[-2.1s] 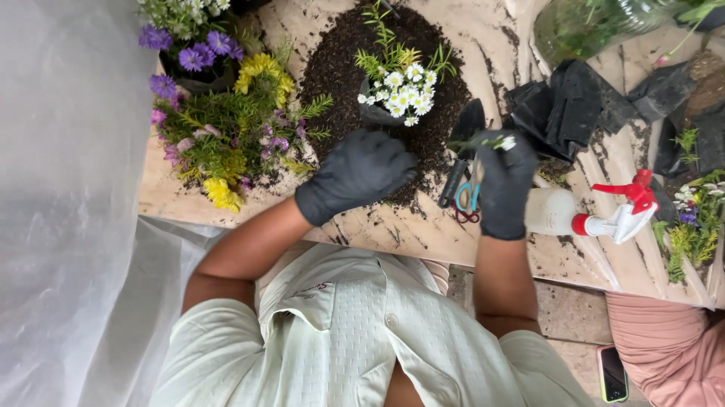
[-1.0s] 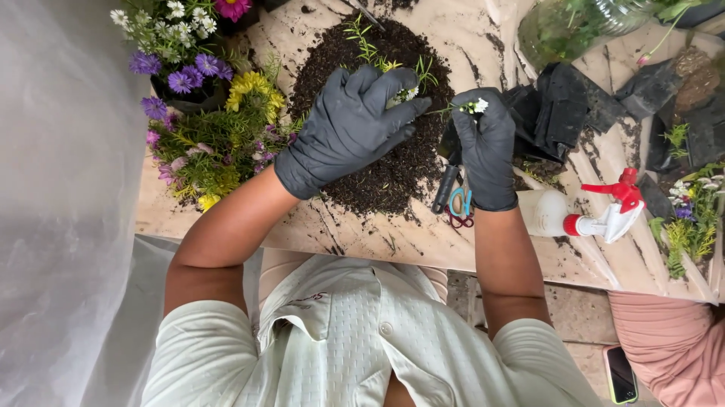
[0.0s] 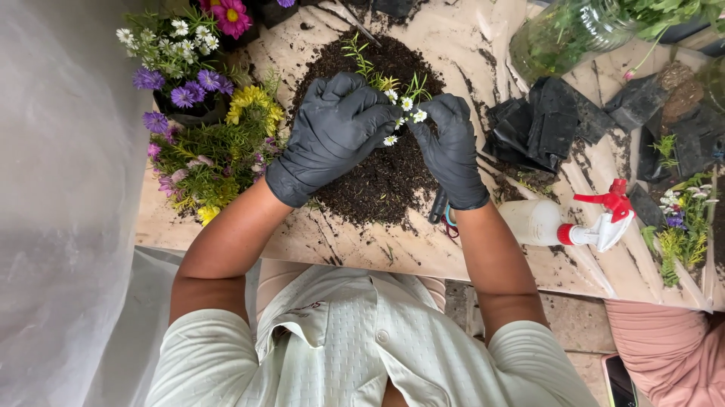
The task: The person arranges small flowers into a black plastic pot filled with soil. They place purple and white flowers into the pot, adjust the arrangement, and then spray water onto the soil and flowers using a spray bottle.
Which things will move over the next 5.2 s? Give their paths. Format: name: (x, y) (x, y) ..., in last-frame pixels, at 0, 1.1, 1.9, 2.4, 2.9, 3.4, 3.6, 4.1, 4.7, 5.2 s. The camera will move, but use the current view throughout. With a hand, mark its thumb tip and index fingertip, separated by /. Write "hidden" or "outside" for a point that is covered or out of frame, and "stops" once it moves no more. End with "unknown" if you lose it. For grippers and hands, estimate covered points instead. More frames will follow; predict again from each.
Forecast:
left hand: (391, 122)/(393, 109) (396, 119)/(395, 109) (287, 164)/(292, 149) (245, 201)/(247, 184) (267, 152)/(266, 132) (263, 137)/(257, 124) (240, 151)/(239, 132) (221, 215)/(210, 172) (297, 206)/(299, 189) (257, 192)/(263, 179)
right hand: (412, 118)/(417, 109) (409, 124)/(411, 118) (419, 193)/(416, 186) (388, 248)/(385, 243) (388, 244)/(382, 237) (388, 242)/(379, 233) (392, 241)/(379, 229) (392, 247)/(377, 228) stops

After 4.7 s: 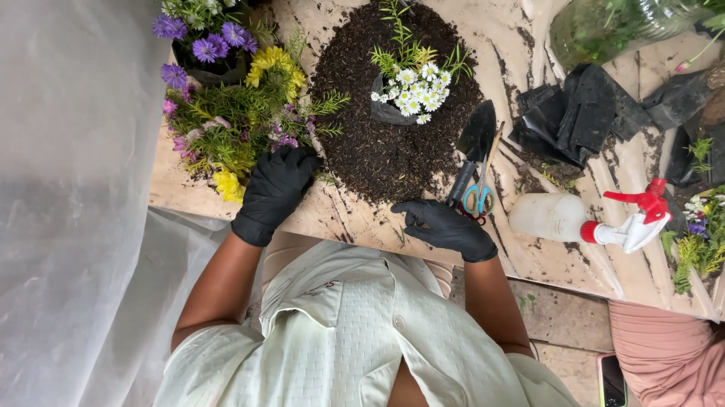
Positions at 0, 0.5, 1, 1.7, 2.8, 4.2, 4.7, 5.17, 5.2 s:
left hand: (311, 177)/(315, 160) (274, 158)/(281, 145) (277, 122)/(274, 100) (285, 74)/(294, 50) (163, 159)/(165, 130) (209, 162)/(203, 142) (244, 143)/(241, 137) (207, 113)/(203, 99) (196, 109)/(192, 95)

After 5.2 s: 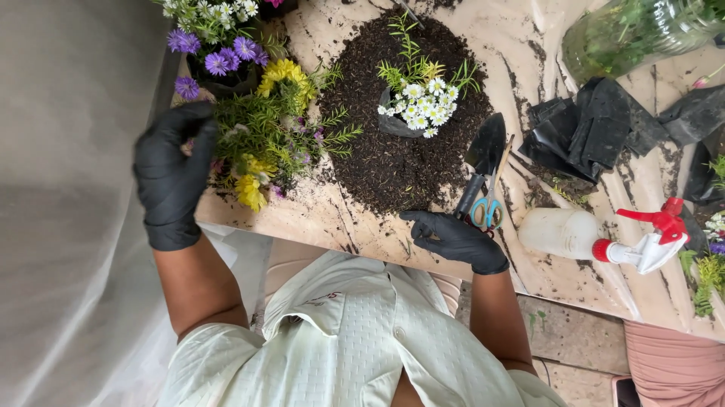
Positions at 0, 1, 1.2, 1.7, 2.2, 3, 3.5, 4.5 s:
left hand: (212, 120)/(209, 107) (264, 212)/(276, 180) (277, 216)/(287, 210) (288, 210)/(292, 197) (385, 156)/(370, 97) (407, 138)/(401, 87) (396, 132)/(397, 76) (407, 134)/(404, 70)
right hand: (415, 240)/(401, 213) (414, 236)/(400, 211) (415, 235)/(401, 210) (415, 234)/(401, 212) (431, 157)/(463, 102) (415, 137)/(431, 80) (401, 139)/(421, 76) (402, 139)/(423, 78)

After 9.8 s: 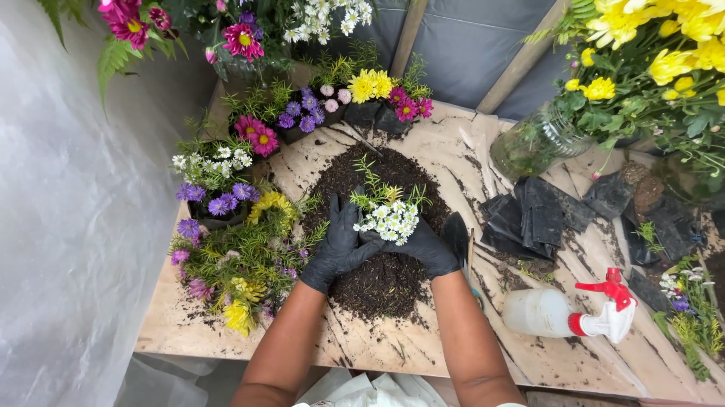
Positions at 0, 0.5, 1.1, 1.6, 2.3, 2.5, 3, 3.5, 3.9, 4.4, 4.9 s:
black plastic pot with white daisies: (387, 222) (388, 220) (390, 221) (395, 222) (462, 136) (453, 136) (447, 127) (440, 119) stops
left hand: (384, 243)/(365, 194) (375, 237)/(361, 199) (374, 237)/(360, 202) (382, 238)/(362, 200) (367, 231)/(363, 195) stops

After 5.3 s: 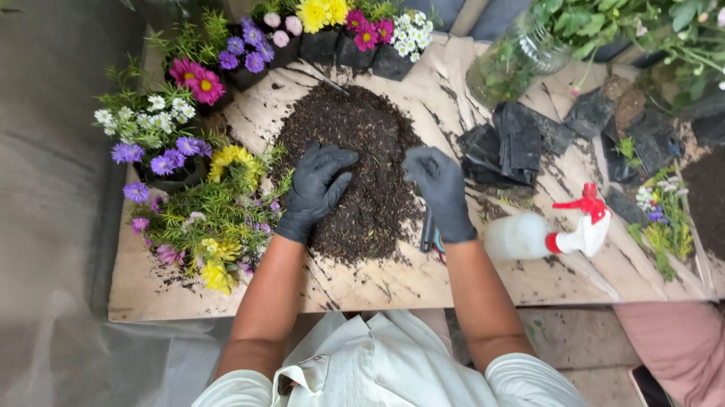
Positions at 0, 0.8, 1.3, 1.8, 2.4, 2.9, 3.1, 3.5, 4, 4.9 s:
spray bottle with red trigger: (543, 237) (531, 227) (453, 267) (479, 228) (488, 196) (486, 195) (485, 192) (489, 193) (486, 193) (481, 198)
right hand: (405, 162)/(406, 153) (529, 214)/(545, 192) (453, 279)/(429, 261) (463, 208)/(474, 167) (485, 176)/(500, 136) (483, 170)/(503, 137) (483, 160)/(507, 134) (491, 161)/(509, 135) (480, 165)/(513, 128) (473, 174)/(482, 152)

